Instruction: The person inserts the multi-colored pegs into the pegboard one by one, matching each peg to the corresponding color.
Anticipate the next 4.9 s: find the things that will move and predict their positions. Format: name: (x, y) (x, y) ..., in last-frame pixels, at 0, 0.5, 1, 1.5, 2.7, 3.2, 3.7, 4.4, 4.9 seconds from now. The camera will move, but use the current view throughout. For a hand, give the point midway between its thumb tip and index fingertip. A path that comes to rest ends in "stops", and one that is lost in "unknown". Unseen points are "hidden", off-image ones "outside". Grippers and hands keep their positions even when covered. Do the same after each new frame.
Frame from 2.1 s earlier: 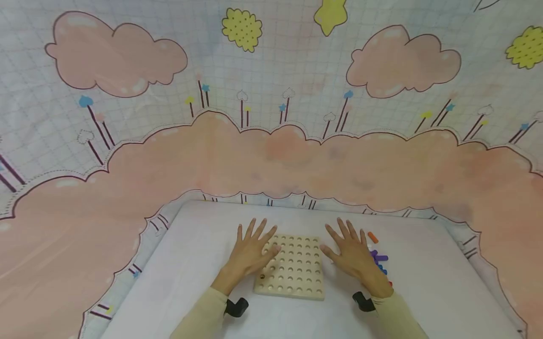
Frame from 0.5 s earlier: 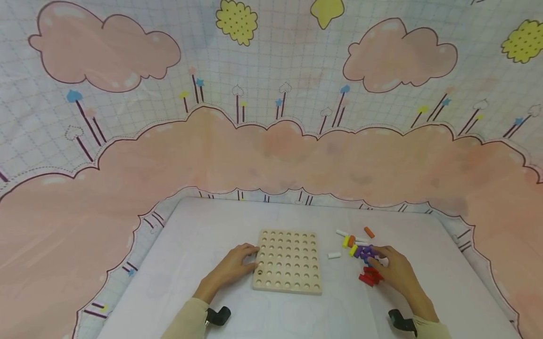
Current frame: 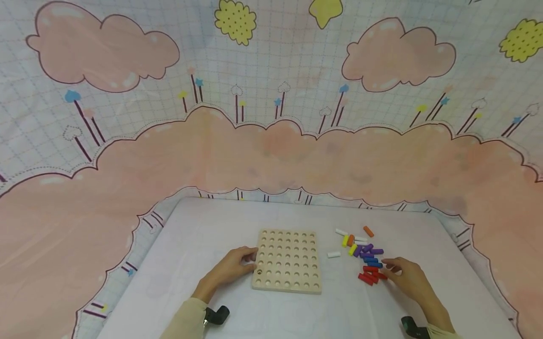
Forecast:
red peg: (381, 276) (382, 275) (381, 273) (376, 262) (358, 248) (350, 246) (338, 242) (322, 234) (314, 230)
right hand: (376, 266) (375, 274) (374, 274) (371, 262) (352, 249) (345, 247) (332, 242) (316, 233) (308, 229)

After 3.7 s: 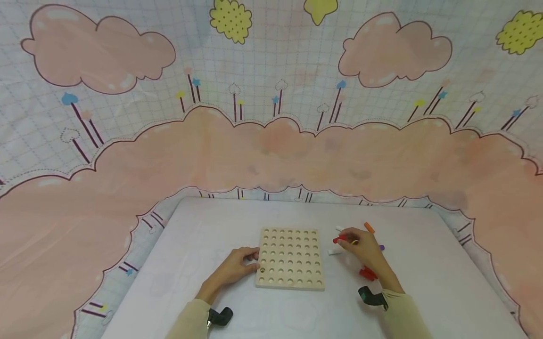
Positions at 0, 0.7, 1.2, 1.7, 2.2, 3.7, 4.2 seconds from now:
red peg: (339, 239) (323, 232) (314, 228) (310, 227) stops
right hand: (333, 239) (317, 231) (308, 227) (304, 227) stops

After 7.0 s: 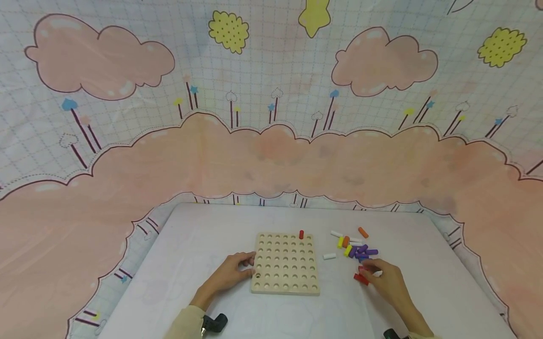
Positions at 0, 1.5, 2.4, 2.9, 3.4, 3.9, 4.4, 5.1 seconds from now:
red peg: (361, 280) (362, 277) (361, 274) (359, 263) (352, 251) (339, 235) (330, 225) (317, 224)
right hand: (356, 268) (356, 278) (352, 275) (351, 263) (344, 251) (330, 237) (323, 226) (310, 226)

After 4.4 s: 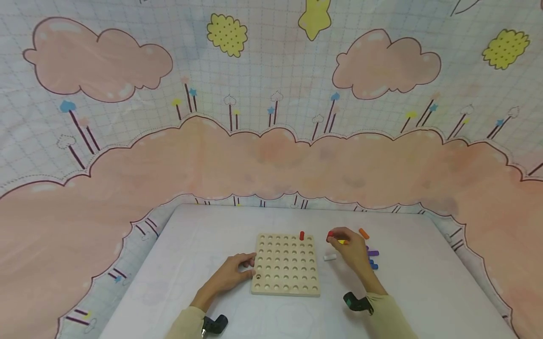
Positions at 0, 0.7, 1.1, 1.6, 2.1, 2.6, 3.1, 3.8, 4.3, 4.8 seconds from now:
red peg: (332, 234) (319, 233) (313, 231) (312, 233) (311, 235) (311, 237) (311, 238) (312, 233) stops
right hand: (324, 235) (312, 234) (307, 231) (306, 233) (305, 235) (305, 238) (305, 239) (311, 227) (316, 228) (329, 236)

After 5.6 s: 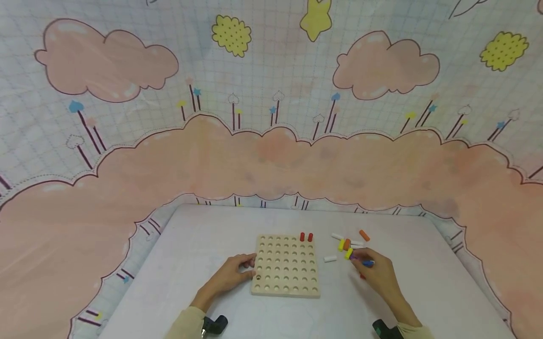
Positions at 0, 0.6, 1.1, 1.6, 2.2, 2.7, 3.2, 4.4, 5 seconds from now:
red peg: (363, 282) (363, 282) (363, 282) (366, 277) (362, 279) (363, 276) (361, 267) (343, 248) (336, 242)
right hand: (347, 256) (360, 268) (362, 275) (362, 278) (357, 280) (356, 277) (353, 267) (335, 249) (328, 244)

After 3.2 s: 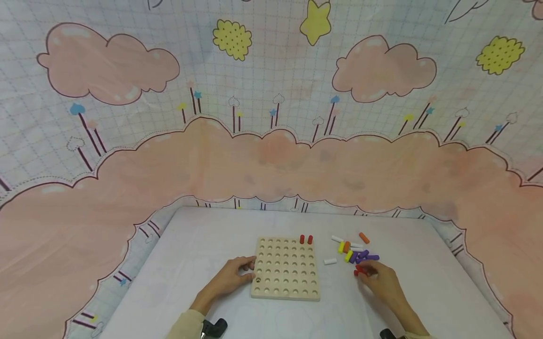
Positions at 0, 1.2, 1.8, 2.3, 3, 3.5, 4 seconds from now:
red peg: (361, 268) (343, 249) (336, 244) (328, 243) (317, 243) (309, 241) (305, 241)
right hand: (353, 270) (335, 251) (328, 246) (320, 244) (309, 244) (301, 242) (299, 242)

